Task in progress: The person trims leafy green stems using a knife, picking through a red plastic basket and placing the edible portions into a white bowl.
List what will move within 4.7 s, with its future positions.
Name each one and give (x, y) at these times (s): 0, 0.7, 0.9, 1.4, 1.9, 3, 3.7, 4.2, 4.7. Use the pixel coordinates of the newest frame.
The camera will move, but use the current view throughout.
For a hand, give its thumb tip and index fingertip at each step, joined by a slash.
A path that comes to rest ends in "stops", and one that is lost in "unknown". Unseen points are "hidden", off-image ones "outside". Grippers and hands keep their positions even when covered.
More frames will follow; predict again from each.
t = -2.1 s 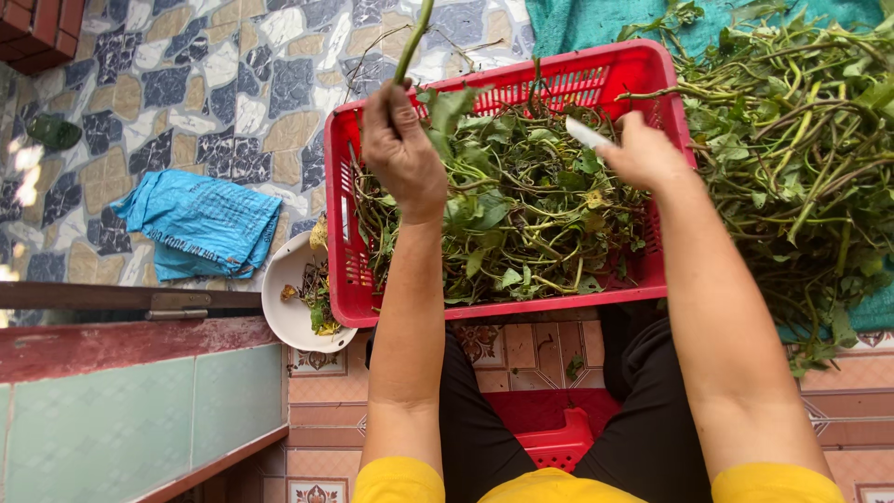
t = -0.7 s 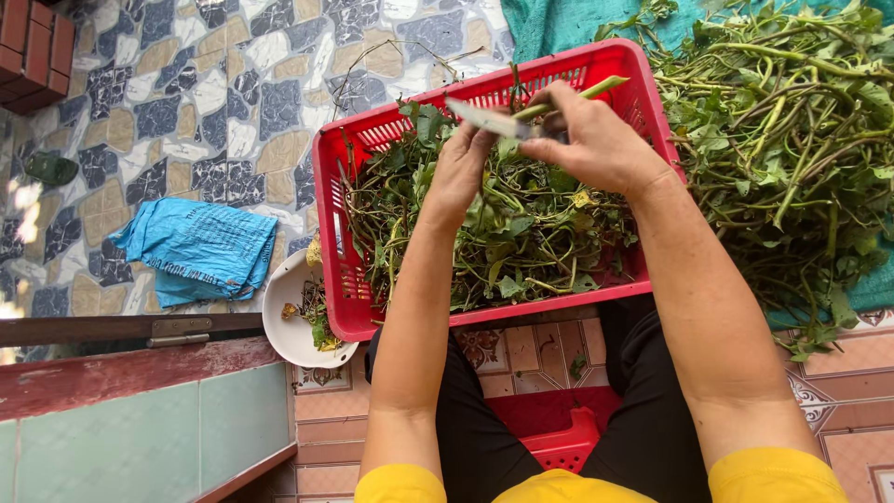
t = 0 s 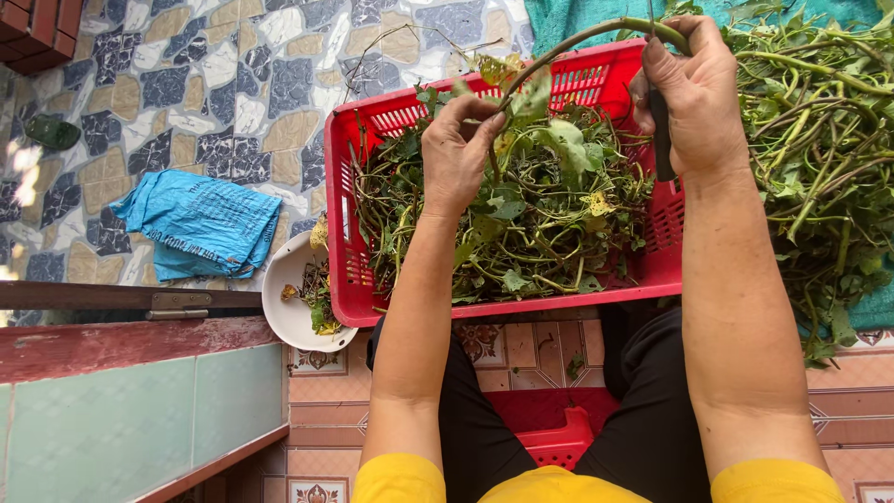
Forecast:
knife with black handle: (657, 95) (615, 166) (605, 116) (670, 75) (698, 59) (598, 74) (574, 150) (561, 111) (592, 76)
thick leafy green stem: (559, 50) (548, 107) (549, 99) (583, 73) (595, 70) (552, 132) (510, 53) (536, 109) (574, 106)
left hand: (500, 115)/(495, 108) (518, 122)/(510, 122) (518, 119)/(511, 117) (542, 211)/(547, 210) (487, 146)/(487, 124) (521, 142)/(526, 130) (451, 112)/(454, 114) (517, 133)/(516, 122) (556, 147)/(555, 139)
right hand: (654, 42)/(657, 38) (564, 119)/(565, 106) (564, 127)/(581, 116) (621, 85)/(627, 85) (640, 68)/(651, 68) (608, 85)/(611, 99) (587, 153)/(602, 76) (563, 110)/(547, 105) (577, 83)/(611, 72)

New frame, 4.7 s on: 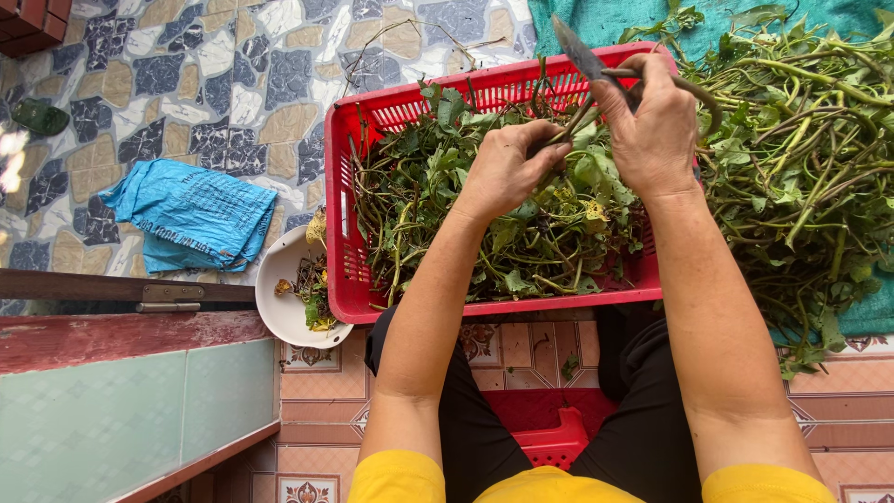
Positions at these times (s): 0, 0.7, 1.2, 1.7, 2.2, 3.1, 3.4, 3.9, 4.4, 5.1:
knife with black handle: (603, 77) (628, 100) (668, 80) (776, 76) (808, 78) (627, 74) (634, 79) (729, 69) (582, 120) (655, 75)
thick leafy green stem: (584, 106) (580, 108) (600, 97) (691, 48) (697, 50) (553, 64) (540, 55) (504, 61) (540, 102) (610, 134)
left hand: (565, 147)/(564, 139) (560, 142)/(570, 144) (582, 146)/(579, 135) (454, 172)/(461, 166) (456, 164)/(455, 109) (510, 102)/(506, 102) (485, 99)/(487, 98) (467, 95)/(459, 95) (536, 119)/(528, 115) (578, 141)/(573, 143)
right hand: (589, 83)/(622, 74) (610, 129)/(602, 90) (623, 67)/(631, 70) (784, 23)/(778, 40) (832, 12)/(808, 41) (611, 102)/(630, 93) (627, 111)/(636, 97) (687, 55)/(677, 55) (543, 119)/(557, 85) (671, 37)/(658, 72)

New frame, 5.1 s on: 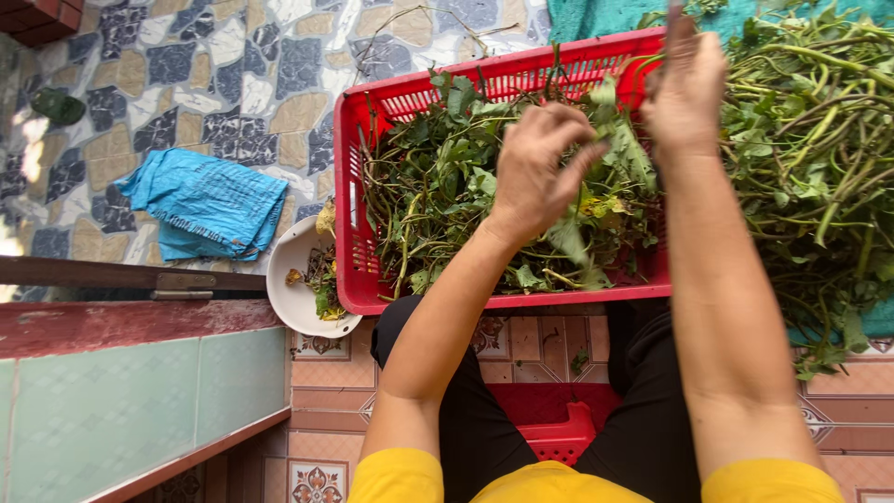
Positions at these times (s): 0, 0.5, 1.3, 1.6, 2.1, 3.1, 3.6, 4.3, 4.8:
knife with black handle: (670, 56) (636, 78) (626, 85) (586, 101) (728, 61) (674, 32) (775, 48) (624, 116) (623, 65)
thick leafy green stem: (622, 119) (603, 125) hidden hidden hidden hidden hidden hidden hidden
thin leafy green stem: hidden hidden (547, 85) (543, 99) (613, 55) (597, 85) (552, 71) (560, 89) (579, 90)
left hand: (588, 127)/(583, 128) (525, 91)/(530, 82) (507, 86)/(510, 84) (532, 88)/(537, 82) (549, 114)/(552, 125) (561, 119)/(572, 137) (535, 102)/(554, 112) (535, 100)/(547, 110) (564, 118)/(572, 124)
right hand: (689, 14)/(674, 53) (606, 95)/(622, 75) (586, 109)/(584, 76) (552, 124)/(553, 104) (699, 24)/(701, 30) (659, 52)/(680, 62) (782, 25)/(788, 4) (600, 87)/(587, 74) (594, 85)/(592, 81)

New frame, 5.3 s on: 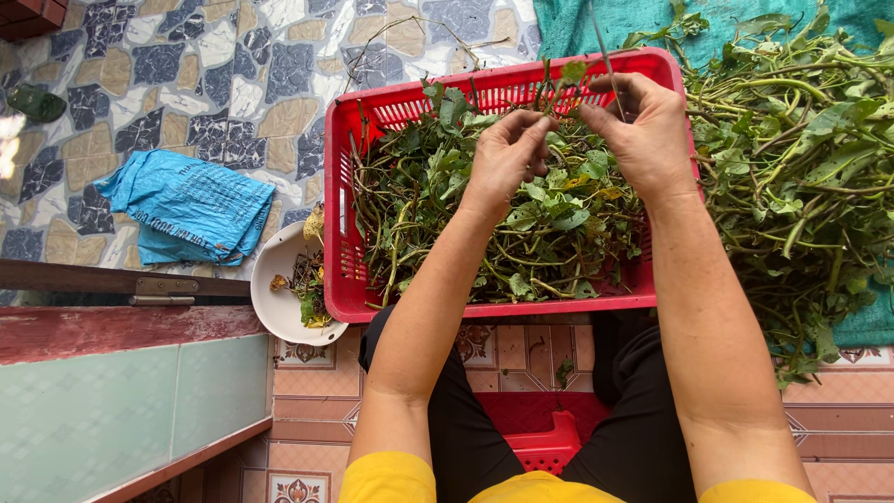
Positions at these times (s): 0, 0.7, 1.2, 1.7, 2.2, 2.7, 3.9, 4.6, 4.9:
knife with black handle: (613, 84) (632, 122) (598, 140) (663, 101) (549, 114) (544, 107) (537, 142) (642, 126) (652, 117)
thin leafy green stem: (564, 105) (553, 99) (550, 96) (589, 71) (545, 125) (548, 112) (423, 63) hidden hidden
left hand: (545, 122)/(552, 125) (533, 120)/(543, 125) (529, 111)/(537, 114) (519, 111)/(531, 119) (544, 128)/(556, 124) (531, 104)/(545, 104) (438, 66)/(456, 58) (593, 152)/(587, 110) (572, 128)/(578, 136)
right hand: (583, 110)/(590, 95) (595, 133)/(604, 124) (571, 144)/(562, 111) (661, 65)/(630, 47) (563, 130)/(556, 81) (559, 120)/(541, 96) (548, 104)/(513, 112) (682, 56)/(611, 105) (647, 88)/(617, 100)

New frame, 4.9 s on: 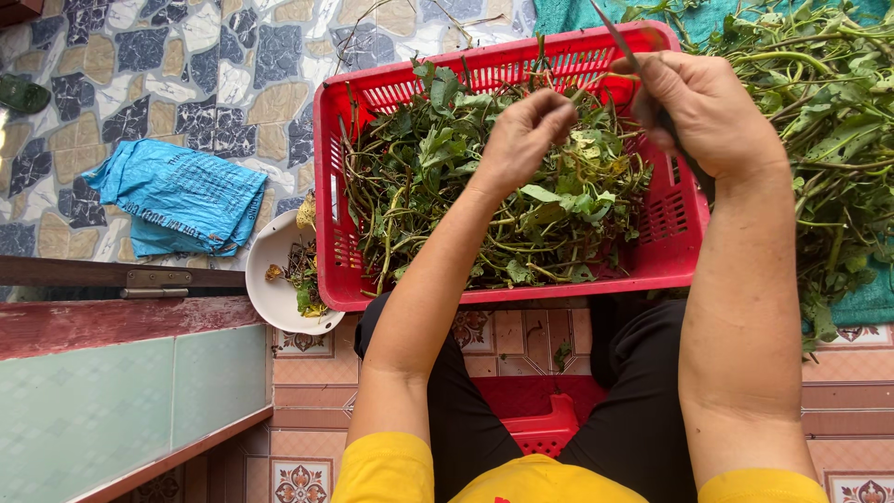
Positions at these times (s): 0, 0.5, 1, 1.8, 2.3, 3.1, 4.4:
knife with black handle: (651, 95) (787, 97) (548, 121) (594, 52) (789, 109) (640, 76) (541, 129)
thin vine with yellowed leaves: (580, 123) (536, 118) (505, 88) (586, 90) (600, 137) (524, 28) (468, 52)
left hand: (569, 109)/(575, 117) (476, 59)/(493, 61) (458, 51)/(472, 46) (576, 103)/(579, 104) (565, 121)/(576, 124) (441, 66)/(459, 71) (474, 64)/(485, 68)
right hand: (646, 64)/(615, 78) (891, 25)/(810, 34) (539, 135)/(533, 76) (583, 61)/(600, 27) (886, 2)/outside (597, 84)/(601, 69) (551, 84)/(516, 106)

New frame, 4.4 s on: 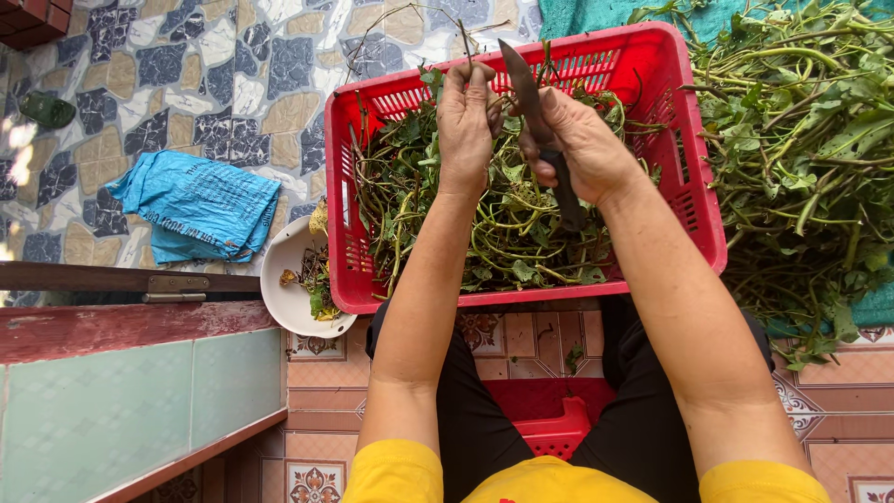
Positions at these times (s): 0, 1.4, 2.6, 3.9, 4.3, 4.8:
knife with black handle: (542, 133) (606, 71) (548, 90) (703, 83) (693, 88) (733, 78)
thin vine with yellowed leaves: (469, 59) (555, 79) (503, 45) (639, 104) (632, 125) (657, 95)
left hand: (475, 70)/(487, 74) (544, 100)/(554, 119) (480, 64)/(518, 53) (573, 106)/(571, 107) (595, 119)/(594, 121) (527, 122)/(512, 100)
right hand: (551, 88)/(517, 111) (587, 93)/(613, 67) (516, 143)/(520, 83) (693, 52)/(674, 79) (679, 73)/(665, 93) (741, 21)/(725, 41)

